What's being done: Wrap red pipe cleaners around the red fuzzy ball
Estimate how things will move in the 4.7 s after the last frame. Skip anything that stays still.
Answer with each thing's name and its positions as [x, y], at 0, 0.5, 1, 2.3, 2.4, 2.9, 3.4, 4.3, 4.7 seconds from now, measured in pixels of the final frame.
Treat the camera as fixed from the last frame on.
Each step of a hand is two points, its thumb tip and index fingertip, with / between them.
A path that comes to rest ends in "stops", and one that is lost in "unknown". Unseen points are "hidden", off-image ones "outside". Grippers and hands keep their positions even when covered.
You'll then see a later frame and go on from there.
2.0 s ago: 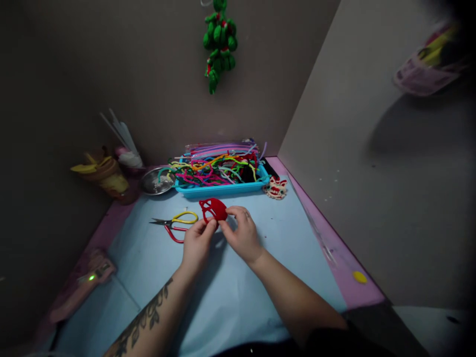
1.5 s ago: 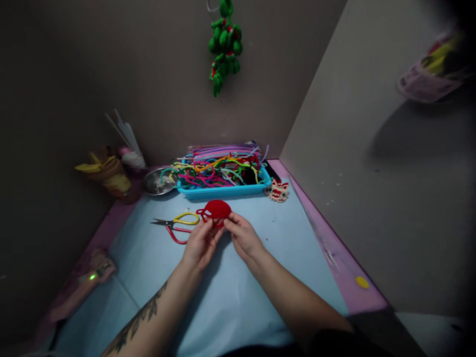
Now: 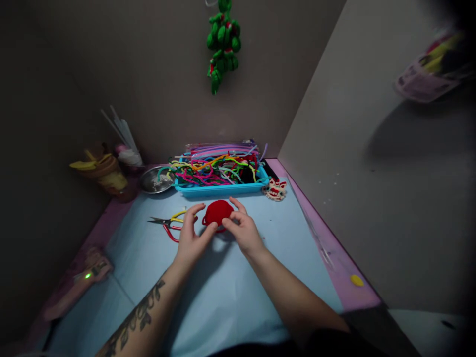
left hand: [215, 225]/[205, 208] [215, 228]/[214, 209] [217, 231]/[217, 213] [212, 220]/[210, 206] [209, 217]/[207, 205] [211, 222]/[204, 204] [210, 220]/[206, 205] [207, 217]/[205, 206] [207, 216]/[204, 206]
right hand: [223, 219]/[228, 227] [222, 223]/[220, 223] [223, 226]/[221, 228] [226, 219]/[224, 219] [226, 218]/[227, 219] [225, 218]/[223, 214] [224, 221]/[221, 224] [227, 217]/[222, 213] [226, 221]/[218, 220]

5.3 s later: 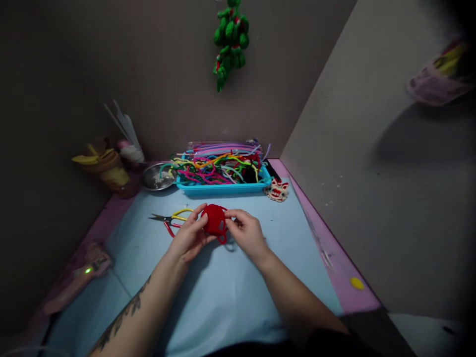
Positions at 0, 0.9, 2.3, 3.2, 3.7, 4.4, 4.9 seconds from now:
red fuzzy ball with pipe cleaner loops: [214, 219] [212, 216] [219, 209] [222, 210] [219, 211] [222, 213] [223, 213]
left hand: [210, 215]/[206, 205] [210, 216]/[206, 206] [220, 222]/[217, 222] [215, 218]/[211, 214] [213, 218]/[212, 223] [211, 220]/[209, 226] [212, 220]/[209, 226]
right hand: [228, 220]/[223, 218] [221, 221]/[220, 222] [223, 217]/[224, 227] [224, 219]/[229, 224] [226, 219]/[229, 220] [237, 209]/[236, 203] [235, 213]/[236, 203]

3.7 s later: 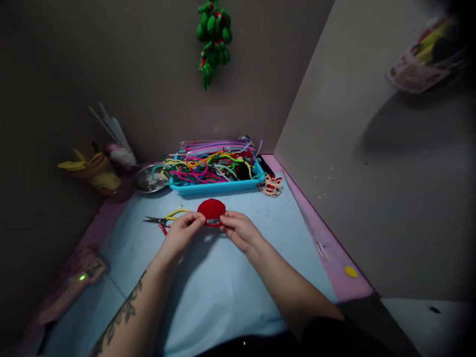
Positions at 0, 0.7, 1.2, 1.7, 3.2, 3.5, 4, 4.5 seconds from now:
red fuzzy ball with pipe cleaner loops: [212, 210] [215, 212] [217, 212] [213, 220] [210, 249] [210, 249] [210, 249] [209, 226]
left hand: [206, 217]/[205, 222] [204, 219]/[202, 226] [205, 219]/[203, 225] [202, 215]/[199, 204] [213, 241]/[210, 246] [213, 240]/[208, 245] [214, 240]/[210, 246] [206, 220]/[206, 226]
right hand: [219, 217]/[222, 218] [230, 207]/[229, 201] [228, 211]/[228, 201] [222, 214]/[226, 206] [210, 240]/[216, 227] [211, 240]/[216, 226] [212, 245]/[217, 228] [215, 223]/[218, 215]

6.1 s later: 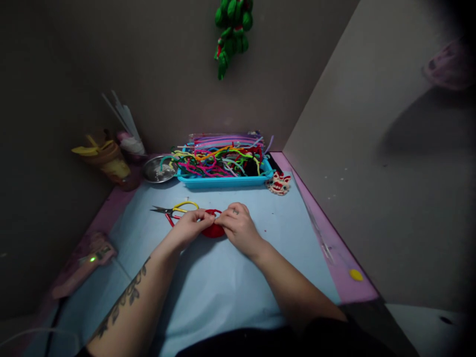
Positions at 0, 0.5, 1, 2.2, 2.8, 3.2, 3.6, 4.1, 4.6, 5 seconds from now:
red fuzzy ball with pipe cleaner loops: [213, 227] [213, 218] [215, 218] [214, 216] [214, 214] [215, 213] [215, 210] [211, 210] [222, 218] [220, 218]
left hand: [217, 218]/[211, 226] [212, 210]/[208, 219] [213, 208]/[213, 218] [216, 212]/[214, 219] [215, 210]/[212, 217] [215, 210]/[214, 217] [215, 211]/[215, 217] [216, 211]/[211, 222] [222, 216]/[218, 224] [218, 211]/[218, 216]
right hand: [221, 221]/[211, 224] [223, 216]/[216, 213] [222, 213]/[221, 211] [224, 212]/[224, 210] [229, 213]/[222, 213] [228, 210]/[225, 211] [227, 206]/[228, 208] [229, 212]/[225, 204] [246, 196]/[245, 199] [223, 216]/[225, 205]

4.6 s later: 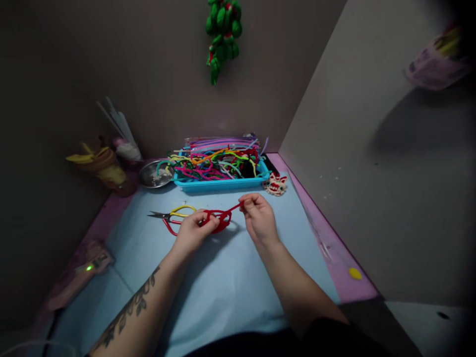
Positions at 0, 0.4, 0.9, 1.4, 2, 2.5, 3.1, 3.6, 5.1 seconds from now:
left hand: [219, 220]/[215, 227] [215, 215]/[214, 219] [215, 220]/[215, 211] [216, 219]/[217, 218] [212, 214]/[215, 217] [211, 215]/[209, 226] [213, 217]/[210, 229] [209, 215]/[209, 226] [212, 216]/[213, 225]
right hand: [241, 199]/[241, 202] [220, 220]/[221, 209] [217, 221]/[223, 210] [225, 211]/[223, 214] [223, 212]/[222, 216] [221, 216]/[219, 220] [218, 215]/[218, 217] [224, 212]/[223, 212] [216, 220]/[219, 216]

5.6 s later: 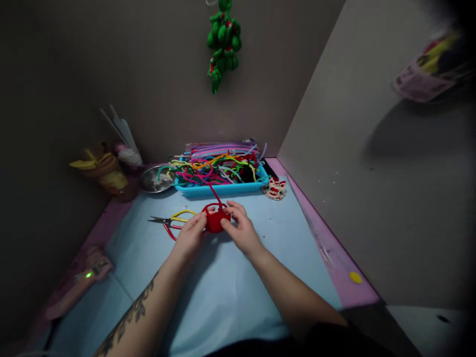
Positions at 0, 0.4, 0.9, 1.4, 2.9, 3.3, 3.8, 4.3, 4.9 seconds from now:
red fuzzy ball with pipe cleaner loops: [216, 219] [221, 236] [223, 237] [221, 211] [214, 210] [213, 212] [212, 211] [215, 213] [216, 212]
left hand: [210, 214]/[217, 215] [210, 216]/[208, 218] [216, 228]/[212, 218] [212, 221]/[208, 211] [221, 222]/[218, 218] [222, 223]/[220, 218] [219, 222]/[217, 218] [223, 224]/[220, 220] [208, 217]/[207, 217]
right hand: [222, 220]/[222, 213] [224, 232]/[226, 234] [226, 225]/[225, 220] [227, 209]/[223, 204] [224, 221]/[220, 221] [223, 220]/[220, 220] [222, 223]/[216, 222] [228, 217]/[224, 217] [226, 214]/[223, 204]

